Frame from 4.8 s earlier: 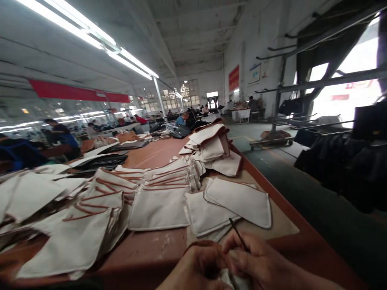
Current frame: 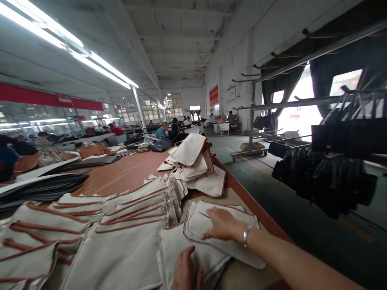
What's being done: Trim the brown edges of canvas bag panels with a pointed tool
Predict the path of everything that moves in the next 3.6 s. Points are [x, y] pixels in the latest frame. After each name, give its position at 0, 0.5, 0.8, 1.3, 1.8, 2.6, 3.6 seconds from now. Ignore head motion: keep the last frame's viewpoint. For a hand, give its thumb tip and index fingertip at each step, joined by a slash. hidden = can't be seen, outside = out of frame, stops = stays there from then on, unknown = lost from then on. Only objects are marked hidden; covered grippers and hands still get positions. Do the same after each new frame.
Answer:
thin dark pointed tool: [204, 215] [212, 191] [218, 204] [232, 241] outside [278, 200] hidden
brown-edged canvas bag panel: [223, 231] [210, 194] [203, 248] outside [239, 288] [269, 270] [186, 227]
left hand: [193, 266]/[193, 250] [195, 269]/[191, 253] [155, 247]/[166, 233] outside/[205, 282] outside [213, 208]/[204, 213] [174, 131]/[175, 138]
right hand: [204, 236]/[209, 218] [219, 203]/[219, 200] [228, 209]/[220, 203] outside outside [254, 208]/[252, 212] [212, 252]/[210, 250]

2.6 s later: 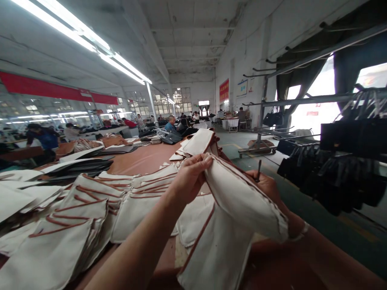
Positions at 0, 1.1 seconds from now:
brown-edged canvas bag panel: [243, 197] [201, 172]
brown-edged canvas bag panel: [219, 254] [213, 234]
left hand: [215, 158]/[211, 165] [196, 123]/[195, 127]
right hand: [242, 175]/[242, 179] [214, 212]/[212, 212]

